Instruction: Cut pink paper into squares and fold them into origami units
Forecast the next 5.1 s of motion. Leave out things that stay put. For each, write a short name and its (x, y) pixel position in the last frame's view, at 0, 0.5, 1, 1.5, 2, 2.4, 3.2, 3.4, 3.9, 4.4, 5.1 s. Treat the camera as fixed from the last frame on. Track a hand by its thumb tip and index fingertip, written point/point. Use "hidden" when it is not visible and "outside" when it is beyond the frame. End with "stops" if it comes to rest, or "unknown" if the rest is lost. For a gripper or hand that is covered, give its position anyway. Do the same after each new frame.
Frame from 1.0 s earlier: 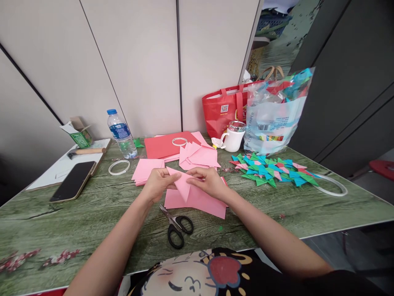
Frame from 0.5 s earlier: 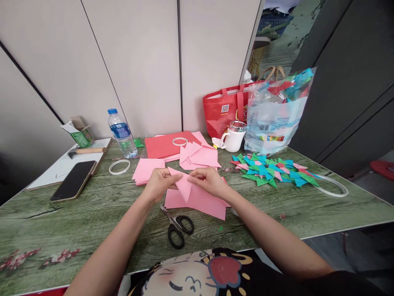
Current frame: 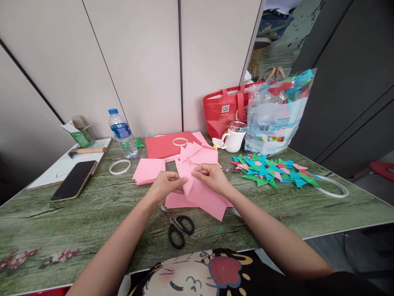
long pink paper strip with folded corner: (201, 192) (202, 192) (201, 191) (198, 190) (187, 216) (184, 220) (187, 200) (191, 198) (185, 174) (172, 160) (179, 159)
left hand: (189, 179)/(186, 184) (190, 178)/(190, 186) (191, 178)/(191, 185) (189, 175)/(187, 185) (189, 188)/(172, 193) (188, 191)/(173, 194) (183, 179)/(180, 190) (186, 178)/(183, 187) (175, 164)/(173, 171) (161, 158)/(161, 161) (193, 180)/(189, 164)
right hand: (192, 173)/(192, 175) (194, 170)/(195, 173) (196, 167)/(196, 169) (196, 166)/(196, 168) (188, 180)/(183, 174) (191, 184)/(190, 186) (204, 158)/(204, 163) (190, 173)/(200, 177) (198, 163)/(194, 160) (191, 182)/(189, 172) (196, 166)/(202, 163)

